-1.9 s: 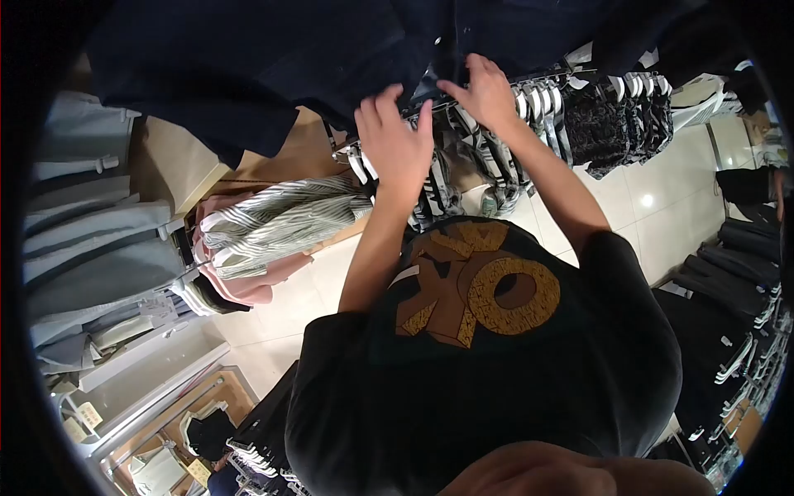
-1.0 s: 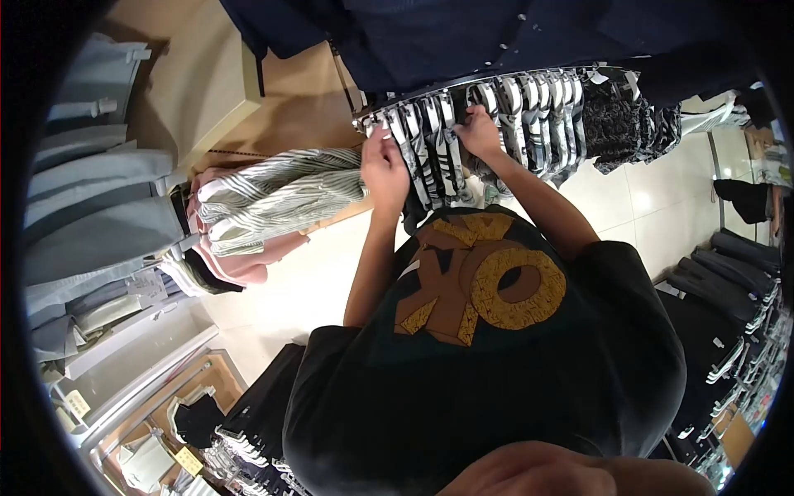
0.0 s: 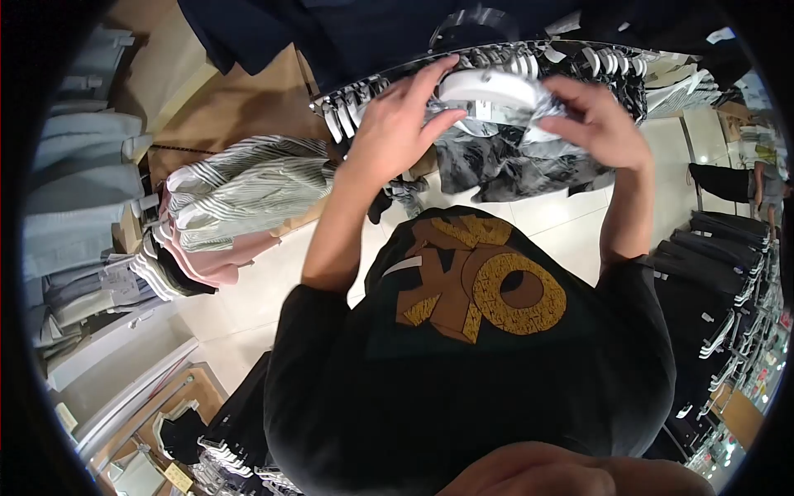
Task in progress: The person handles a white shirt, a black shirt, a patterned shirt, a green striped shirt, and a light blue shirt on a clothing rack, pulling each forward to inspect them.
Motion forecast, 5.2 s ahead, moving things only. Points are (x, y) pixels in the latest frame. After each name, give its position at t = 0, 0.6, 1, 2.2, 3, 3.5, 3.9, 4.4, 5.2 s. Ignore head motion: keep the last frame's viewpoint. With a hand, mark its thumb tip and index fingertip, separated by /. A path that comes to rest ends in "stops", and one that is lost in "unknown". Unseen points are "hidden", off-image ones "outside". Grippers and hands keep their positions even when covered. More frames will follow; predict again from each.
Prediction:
grey tie-dye shirt on hanger: (509, 149) (551, 198) (556, 221) (485, 224) (572, 214) (564, 218) (547, 212) (496, 209) (506, 210)
left hand: (457, 107)/(446, 61) (517, 159)/(498, 151) (516, 179)/(502, 175) (372, 241)/(318, 204) (558, 276)/(596, 233) (557, 234)/(546, 229) (554, 226)/(539, 235) (440, 203)/(436, 207) (454, 201)/(456, 186)
right hand: (540, 123)/(529, 92) (562, 203)/(552, 191) (572, 232)/(564, 219) (566, 232)/(569, 229) (573, 185)/(560, 185) (586, 227)/(562, 191) (547, 227)/(550, 226) (566, 232)/(554, 220) (561, 229)/(552, 216)

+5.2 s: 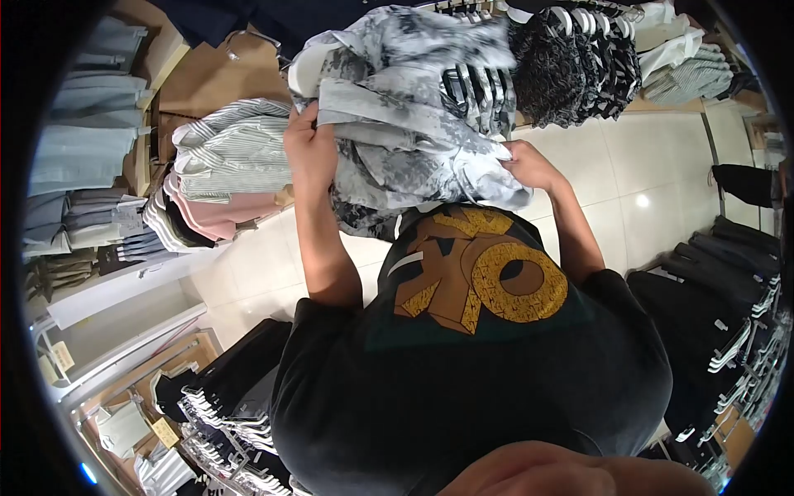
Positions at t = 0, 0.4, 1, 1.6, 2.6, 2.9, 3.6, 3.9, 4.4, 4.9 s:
grey tie-dye shirt on hanger: (409, 130) (440, 146) (445, 144) (396, 106) hidden hidden hidden hidden hidden hidden
grey and white wavy-striped shirt on hanger: hidden hidden hidden (347, 87) (368, 93) (374, 81) (426, 132) (388, 152) (335, 175) (275, 167)
left hand: (330, 111)/(335, 100) (381, 172)/(405, 155) (410, 100)/(413, 96) (375, 81)/(368, 77) (349, 90)/(330, 57) (352, 58)/(349, 65) (372, 120)/(375, 121) (341, 146)/(350, 138) (285, 178)/(298, 165) (179, 200)/(177, 176)
right hand: (499, 164)/(492, 154) (531, 158)/(543, 130) (479, 126)/(485, 123) (395, 83)/(410, 80) (412, 96)/(414, 98) (413, 46)/(422, 16) (466, 142)/(470, 131) (400, 174)/(405, 156) (360, 187)/(365, 197) (383, 180)/(391, 140)

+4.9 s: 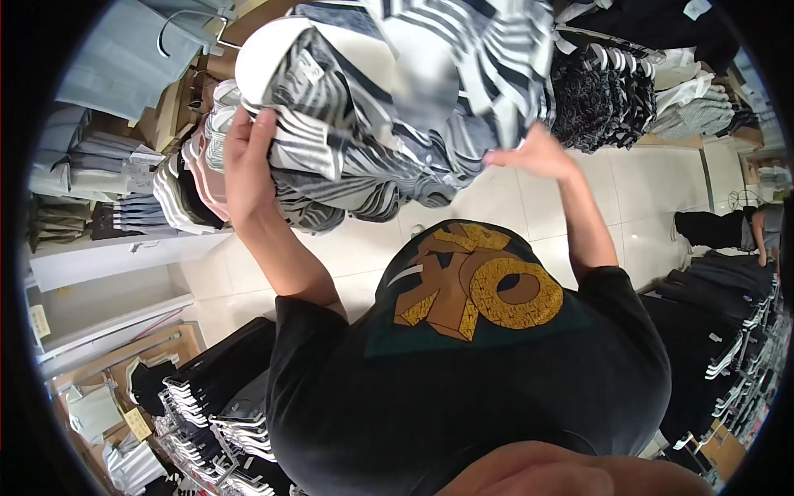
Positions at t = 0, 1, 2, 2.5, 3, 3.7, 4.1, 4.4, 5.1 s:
grey and white wavy-striped shirt on hanger: (403, 112) (450, 130) (437, 135) (437, 140) (437, 141) (449, 140) (421, 135) (433, 156) (436, 146)
left hand: (274, 113)/(274, 91) (427, 126)/(437, 152) (403, 113)/(428, 123) (402, 108)/(426, 118) (418, 123)/(432, 131) (445, 151)/(445, 149) (383, 131)/(390, 136) (439, 162)/(417, 124) (365, 146)/(375, 117)
right hand: (488, 156)/(493, 124) (465, 162)/(464, 139) (469, 188)/(458, 167) (448, 205)/(442, 179) (475, 160)/(468, 157) (453, 170)/(461, 160) (484, 160)/(484, 155) (455, 150)/(457, 147) (516, 156)/(510, 144)

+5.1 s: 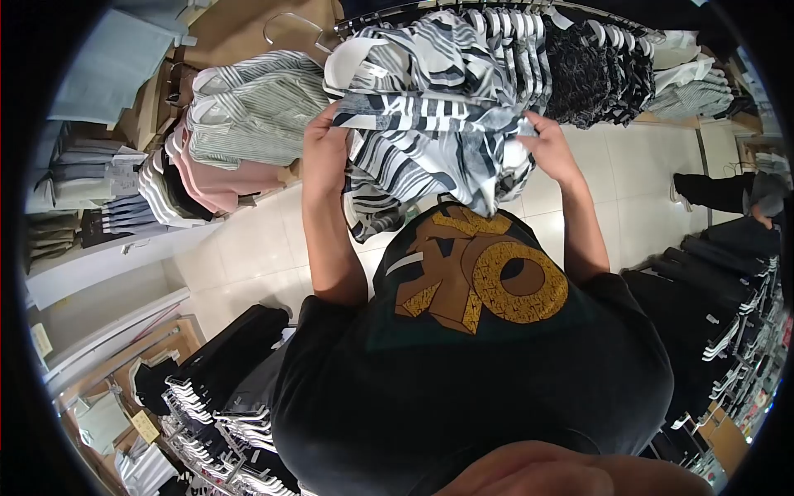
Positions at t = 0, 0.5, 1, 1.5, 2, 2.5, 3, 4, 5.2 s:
grey and white wavy-striped shirt on hanger: (428, 124) (460, 148) (444, 131) (517, 153) (469, 97) (431, 68) (426, 54) hidden hidden
grey and white wavy-striped shirt on hanger: hidden hidden hidden (400, 81) (400, 81) (400, 81) (409, 95) (485, 93) (407, 69)
left hand: (352, 128)/(362, 97) (457, 136)/(453, 112) (381, 112)/(383, 87) (487, 172)/(509, 171) (447, 71)/(432, 63) (406, 55)/(392, 44) (390, 72)/(373, 60) (467, 7)/(457, 26) (261, 46)/(272, 44)
right hand: (515, 134)/(508, 121) (493, 131)/(468, 108) (543, 144)/(536, 137) (574, 155)/(568, 142) (483, 87)/(488, 85) (436, 73)/(441, 64) (384, 54)/(391, 52) (501, 92)/(501, 50) (493, 104)/(502, 60)

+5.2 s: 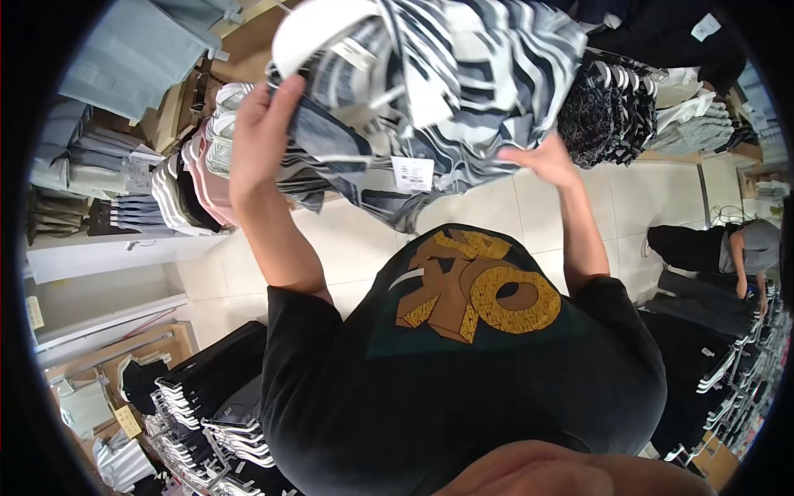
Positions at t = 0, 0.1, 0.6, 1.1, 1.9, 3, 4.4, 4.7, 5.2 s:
grey and white wavy-striped shirt on hanger: (422, 105) (402, 111) (462, 143) (458, 136) (445, 158) (444, 162) (444, 159) (417, 140) (394, 148)
left hand: (296, 79)/(305, 76) (268, 83)/(280, 80) (459, 163)/(453, 124) (456, 155)/(441, 150) (462, 182)/(439, 133) (433, 155)/(438, 156) (426, 147)/(431, 138) (345, 100)/(362, 112) (294, 101)/(313, 113)
right hand: (500, 149)/(511, 106) (488, 188)/(486, 163) (478, 120)/(465, 122) (477, 157)/(467, 112) (471, 133)/(464, 150) (461, 155)/(457, 163) (455, 162)/(460, 146) (483, 189)/(483, 182) (509, 170)/(516, 176)

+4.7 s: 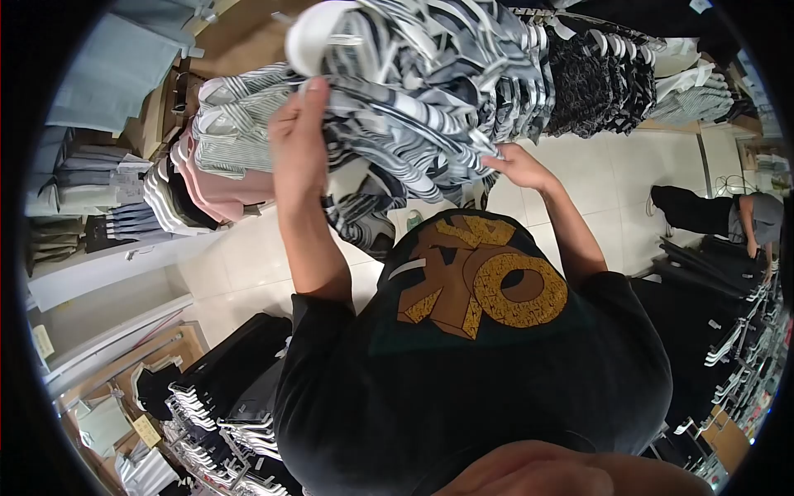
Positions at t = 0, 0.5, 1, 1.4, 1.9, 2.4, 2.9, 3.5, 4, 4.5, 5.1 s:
grey and white wavy-striped shirt on hanger: (409, 118) (388, 126) (498, 161) (494, 138) (425, 80) (411, 62) hidden hidden hidden hidden hidden
grey tie-dye shirt on hanger: hidden hidden (390, 78) (390, 78) (390, 78) (397, 81) (435, 106) (481, 98) (491, 125) (488, 141) (438, 124)
left hand: (327, 81)/(347, 93) (272, 90)/(294, 99) (471, 192)/(461, 183) (462, 104)/(452, 110) (411, 63)/(398, 55) (392, 74)/(382, 65) (391, 85)/(377, 70) (436, 31)/(431, 33) (466, 96)/(464, 93) (452, 121)/(447, 113) (299, 118)/(284, 101)
right hand: (482, 164)/(482, 157) (509, 143)/(516, 149) (553, 165)/(542, 129) (534, 129)/(533, 125) (425, 71)/(432, 69) (393, 85)/(397, 77) (440, 89)/(447, 86) (517, 58)/(512, 35) (520, 147)/(515, 136) (556, 153)/(564, 136) (547, 195)/(544, 180)

